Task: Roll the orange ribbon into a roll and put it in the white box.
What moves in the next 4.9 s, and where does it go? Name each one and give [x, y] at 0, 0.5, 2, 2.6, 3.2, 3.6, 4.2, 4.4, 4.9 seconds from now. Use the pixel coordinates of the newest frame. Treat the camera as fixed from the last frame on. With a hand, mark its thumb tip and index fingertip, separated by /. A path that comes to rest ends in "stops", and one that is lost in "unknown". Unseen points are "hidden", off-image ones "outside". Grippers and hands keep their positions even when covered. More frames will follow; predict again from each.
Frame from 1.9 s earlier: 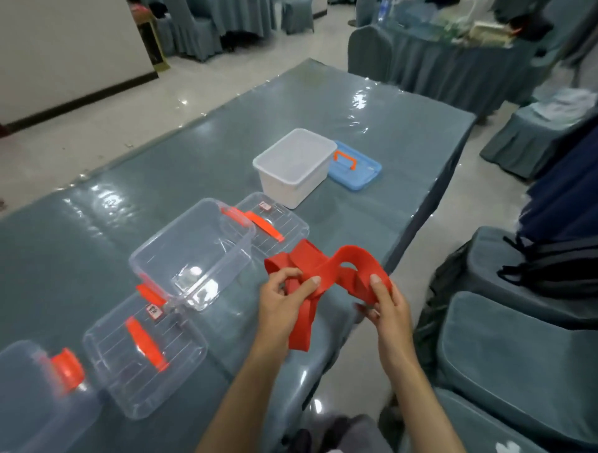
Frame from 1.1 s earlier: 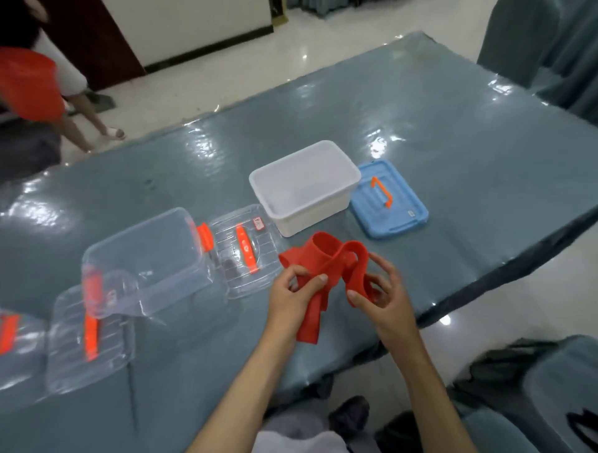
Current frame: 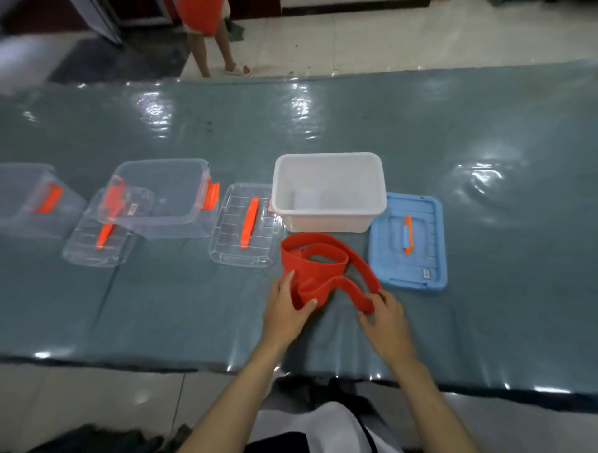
orange ribbon: [320, 272] [310, 279] hidden hidden hidden hidden hidden hidden hidden
left hand: [314, 304]/[292, 274] [275, 347]/[272, 312] outside outside outside outside outside outside outside
right hand: [361, 319]/[365, 302] [329, 322]/[325, 308] outside outside outside outside outside outside outside

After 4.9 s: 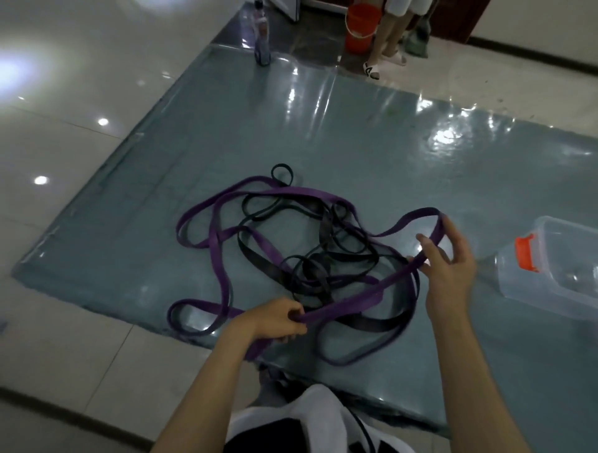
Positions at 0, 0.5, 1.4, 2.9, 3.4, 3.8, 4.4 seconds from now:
purple ribbon: [327, 308] [291, 255] [234, 223] [232, 230] [226, 234] [220, 240] [222, 271]
left hand: [307, 329]/[303, 329] [266, 266]/[268, 248] [212, 202]/[216, 190] [223, 217]/[229, 216] [222, 232]/[226, 215] [216, 236]/[219, 226] [202, 265]/[215, 247]
right hand: [421, 237]/[443, 217] [367, 227]/[369, 210] [302, 245]/[301, 216] [258, 221]/[267, 221] [248, 231]/[245, 222] [219, 260]/[226, 244] [235, 295]/[234, 282]

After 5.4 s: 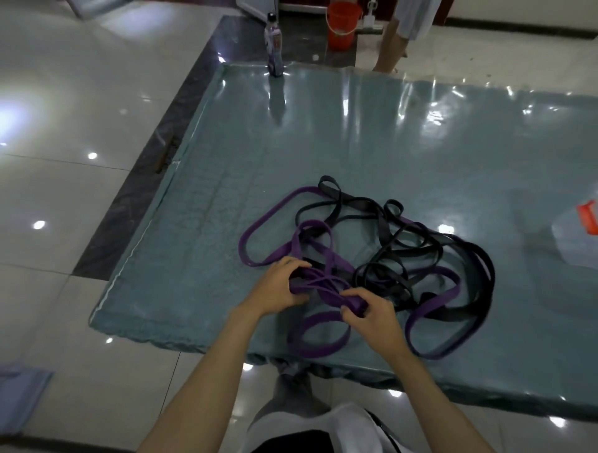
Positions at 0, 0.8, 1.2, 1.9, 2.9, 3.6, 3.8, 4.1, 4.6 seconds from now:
purple ribbon: [322, 290] [525, 303] outside outside outside stops
purple ribbon: [435, 301] [435, 301] [435, 301] [435, 301] [435, 301] [435, 301] [360, 261] [437, 267] [468, 261]
left hand: [310, 298]/[309, 266] [565, 332]/[555, 280] outside outside [565, 320]/[558, 300] [444, 314]/[434, 288] [438, 311]/[429, 300] [439, 275]/[432, 272] [478, 298]/[474, 282]
right hand: [341, 311]/[339, 299] outside outside outside outside [474, 316]/[492, 321] [478, 322]/[494, 323] [538, 291]/[537, 288] [455, 266]/[461, 264]

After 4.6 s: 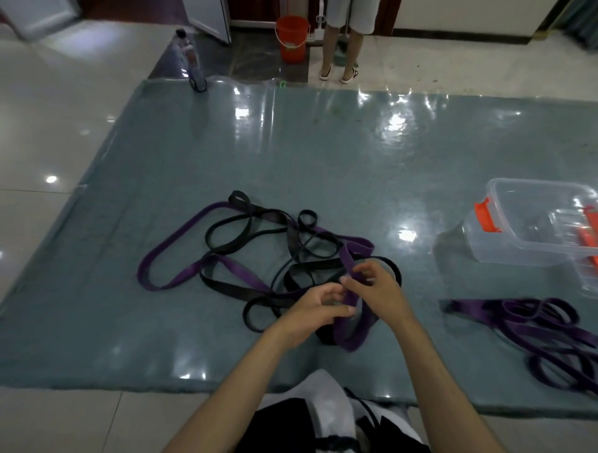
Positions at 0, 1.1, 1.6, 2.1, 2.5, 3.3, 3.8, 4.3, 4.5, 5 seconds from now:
purple ribbon: [348, 271] [336, 237] [332, 231] [350, 245] [366, 265] [361, 257] [372, 258] [357, 281] [357, 283] [353, 271]
bunch of black ribbons: [285, 262] [285, 262] [288, 265] [287, 262] [287, 261] [285, 250] [286, 245] [282, 242] [282, 241] [292, 244]
left hand: [355, 309]/[355, 292] [327, 215]/[327, 202] [318, 216]/[314, 195] [277, 305]/[269, 259] [272, 291]/[271, 268] [274, 302]/[269, 274] [236, 290]/[242, 281] [250, 259]/[254, 253] [254, 255]/[258, 257] [295, 217]/[287, 209]
right hand: [343, 277]/[352, 273] [352, 233]/[349, 203] [316, 220]/[322, 205] [344, 233]/[339, 227] [363, 245]/[366, 236] [363, 244]/[359, 226] [379, 241]/[376, 226] [364, 276]/[360, 260] [366, 286]/[364, 270] [352, 276]/[355, 255]

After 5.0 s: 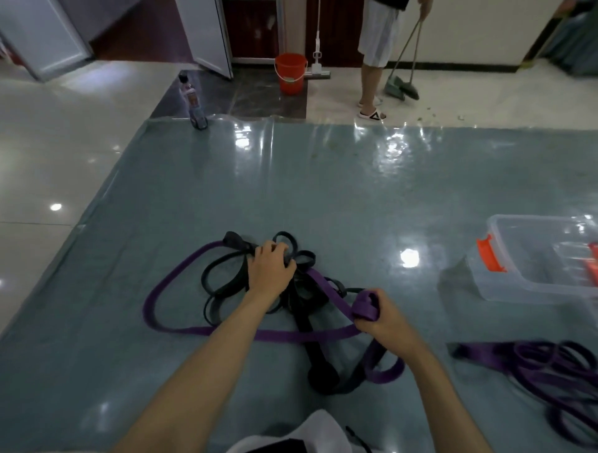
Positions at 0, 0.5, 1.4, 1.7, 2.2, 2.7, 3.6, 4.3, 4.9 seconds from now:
purple ribbon: [355, 313] [326, 287] [318, 282] [315, 281] [314, 265] [288, 264] [268, 318] [277, 303] [344, 295]
bunch of black ribbons: [292, 285] [291, 296] [268, 301] [266, 292] [272, 296] [262, 293] stops
left hand: [294, 260]/[286, 251] [306, 261]/[289, 249] [258, 271]/[250, 261] [257, 272]/[247, 266] [278, 286]/[275, 270] [258, 246]/[262, 239] [226, 347]/[232, 327] [214, 301]/[211, 294] [329, 259]/[326, 259]
right hand: [355, 325]/[357, 302] [317, 285]/[331, 283] [304, 275]/[309, 272] [298, 279]/[306, 277] [290, 267]/[297, 254] [263, 275]/[272, 258] [280, 313]/[290, 303] [296, 294]/[303, 293] [343, 293]/[344, 281]

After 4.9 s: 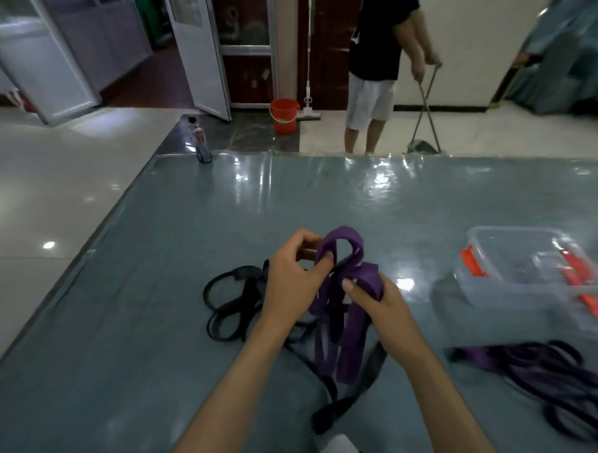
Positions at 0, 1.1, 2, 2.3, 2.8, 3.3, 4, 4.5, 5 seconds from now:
purple ribbon: [344, 294] [538, 341] [494, 357] [495, 354] [494, 350] stops
bunch of black ribbons: [257, 306] [257, 306] [257, 306] [257, 306] [257, 306] [257, 306] [273, 307] [282, 303] [276, 310]
left hand: [330, 255]/[328, 253] outside/[572, 300] [562, 359]/[520, 311] [561, 349]/[512, 307] [487, 358]/[473, 331] [368, 377]/[358, 356] [297, 366]/[301, 350] [259, 313]/[253, 267] [257, 312]/[244, 273]
right hand: [343, 282]/[343, 276] [594, 309]/[587, 310] [564, 346]/[565, 335] [583, 346]/[583, 328] [554, 363]/[550, 350] [426, 370]/[420, 363] [342, 380]/[340, 366] [362, 328]/[363, 310] [320, 316]/[317, 309]

